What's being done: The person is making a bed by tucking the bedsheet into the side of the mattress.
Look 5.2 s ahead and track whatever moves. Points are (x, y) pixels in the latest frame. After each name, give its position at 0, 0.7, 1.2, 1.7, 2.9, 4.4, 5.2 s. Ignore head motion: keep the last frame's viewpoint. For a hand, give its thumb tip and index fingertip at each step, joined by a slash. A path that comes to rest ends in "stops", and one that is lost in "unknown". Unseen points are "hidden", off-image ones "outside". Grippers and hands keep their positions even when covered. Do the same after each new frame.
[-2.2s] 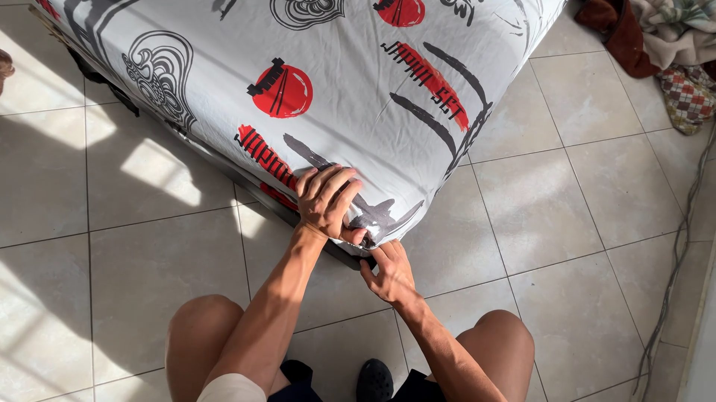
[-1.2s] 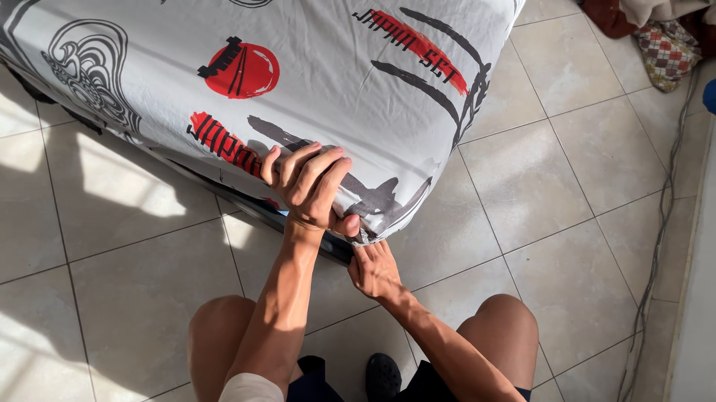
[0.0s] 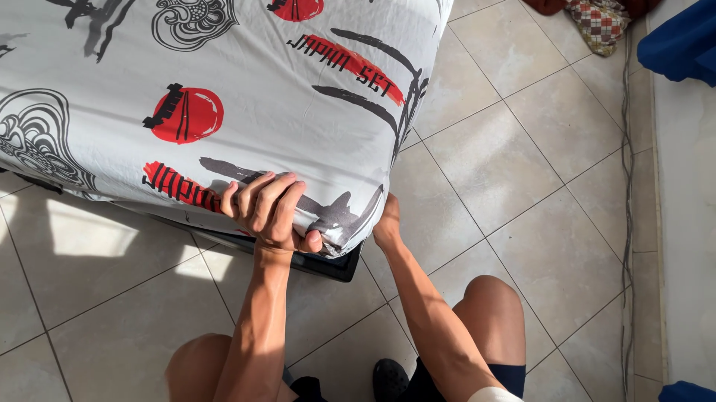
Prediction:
white bedsheet with red and black Japanese print, covering a mattress: (229, 100) (222, 88) (224, 70) (230, 59) outside outside outside
left hand: (315, 228)/(302, 183) (311, 228)/(296, 184) (305, 221)/(290, 186) (303, 211)/(309, 202) (275, 152)/(244, 89) unknown
right hand: (368, 199)/(369, 192) (366, 204)/(343, 210) (363, 212)/(358, 237) (323, 215)/(339, 226) (287, 174)/(311, 125) outside outside

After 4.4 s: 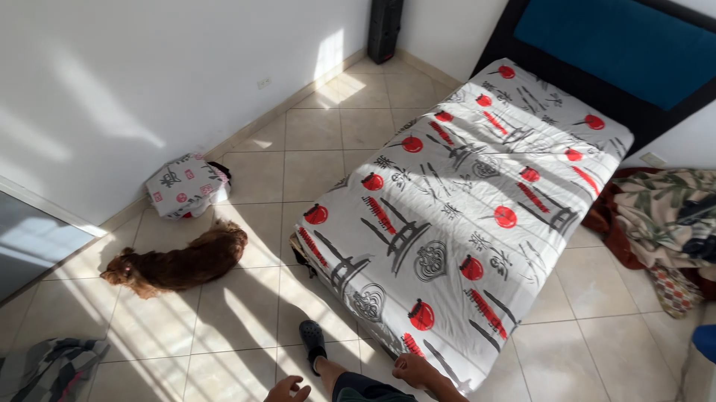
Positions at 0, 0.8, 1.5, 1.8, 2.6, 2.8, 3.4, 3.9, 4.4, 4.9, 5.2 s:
white bedsheet with red and black Japanese print, covering a mattress: (470, 207) (470, 207) (398, 199) (387, 201) (381, 227) (382, 226) (392, 226) stops
right hand: (393, 372)/(397, 368) (314, 310)/(319, 312) (289, 235)/(284, 240) (304, 229)/(296, 232) (301, 248)/(303, 248) (304, 250)/(307, 249) (317, 252)/(317, 252) (328, 254)/(321, 257) (354, 270)/(351, 268) (354, 269)/(350, 272) (351, 270)/(355, 275)

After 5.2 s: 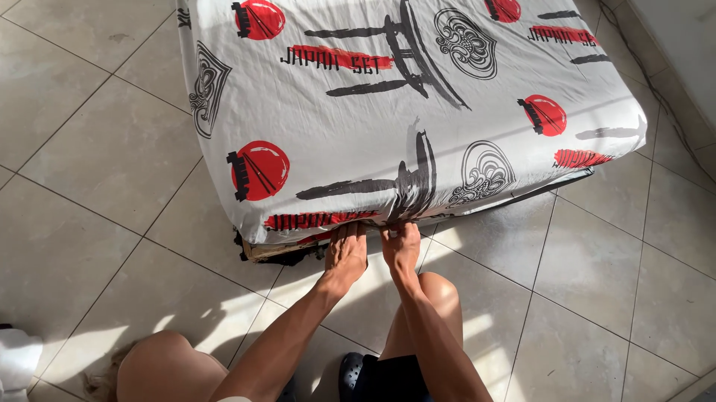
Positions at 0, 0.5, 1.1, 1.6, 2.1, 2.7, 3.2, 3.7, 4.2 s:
white bedsheet with red and black Japanese print, covering a mattress: (397, 106) (392, 117) (376, 109) (383, 111) (394, 103) (424, 72) (461, 74) (454, 72) (457, 56)
left hand: (359, 239)/(361, 235) (364, 247)/(367, 241) (404, 236)/(402, 222) (462, 242)/(466, 223) (489, 239)/(478, 222) (548, 211)/(580, 166) (577, 210)/(625, 182) (591, 207)/(617, 194) (584, 204)/(587, 193)
right hand: (385, 227)/(396, 227) (389, 238)/(396, 216) (446, 240)/(465, 214) (470, 233)/(477, 205) (497, 224)/(511, 196) (503, 236)/(516, 207) (515, 232)/(521, 218) (537, 209)/(554, 215) (639, 170)/(637, 166)

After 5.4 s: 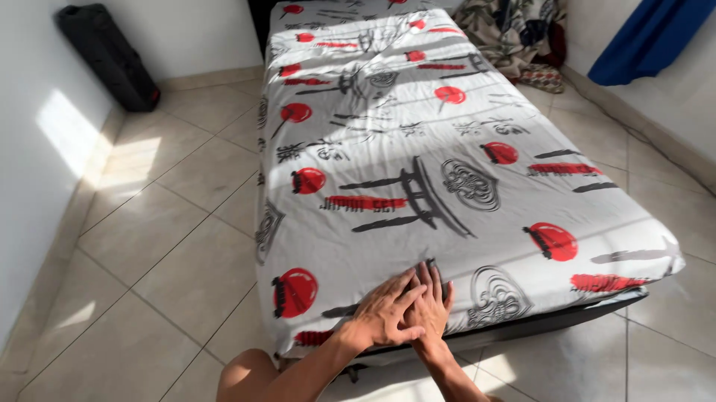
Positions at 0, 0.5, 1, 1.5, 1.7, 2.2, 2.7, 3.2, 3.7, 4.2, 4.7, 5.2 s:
white bedsheet with red and black Japanese print, covering a mattress: (414, 151) (359, 190) (311, 214) (334, 205) (340, 203) (344, 192) (331, 206) (325, 209) (341, 213) (355, 213) (355, 199) (365, 198)
left hand: (420, 331)/(421, 282) (296, 342)/(294, 317) (188, 323)/(191, 316) (220, 329)/(221, 324) (239, 316)/(244, 317) (235, 299)/(245, 304) (231, 296)/(246, 288) (222, 288)/(253, 285) (222, 279)/(256, 277) (223, 282)/(256, 274) (220, 287)/(250, 278) (237, 287)/(246, 293)
right hand: (403, 292)/(416, 268) (322, 308)/(333, 280) (237, 350)/(213, 333) (213, 330)/(204, 315) (214, 331)/(206, 318) (226, 339)/(201, 319) (215, 329)/(193, 313) (215, 317)/(197, 303) (293, 321)/(292, 327) (305, 314)/(304, 315) (301, 298)/(293, 289) (304, 307)/(293, 296)

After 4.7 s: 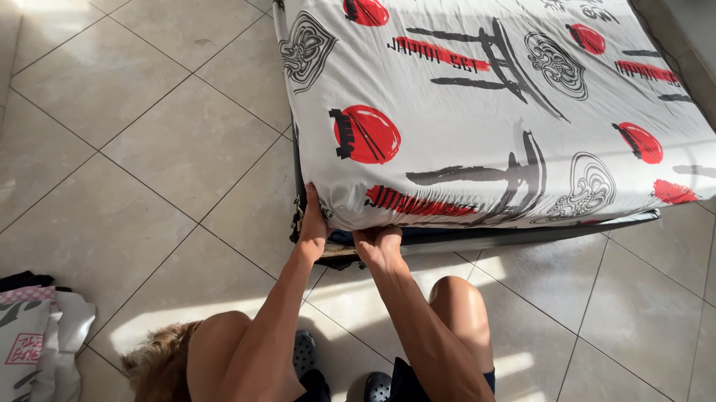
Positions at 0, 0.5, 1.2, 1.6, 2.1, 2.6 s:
white bedsheet with red and black Japanese print, covering a mattress: (481, 95) (481, 98) (476, 102) (484, 102) (497, 84) (477, 63)
left hand: (307, 187)/(330, 182) (306, 192)/(315, 200) (315, 178)/(324, 172) (309, 175)/(326, 173) (390, 210)/(375, 157) (388, 221)/(377, 169)
right hand: (384, 210)/(373, 199) (391, 219)/(377, 206) (385, 217)/(365, 202) (384, 220)/(364, 217) (407, 191)/(417, 164) (394, 196)/(411, 161)

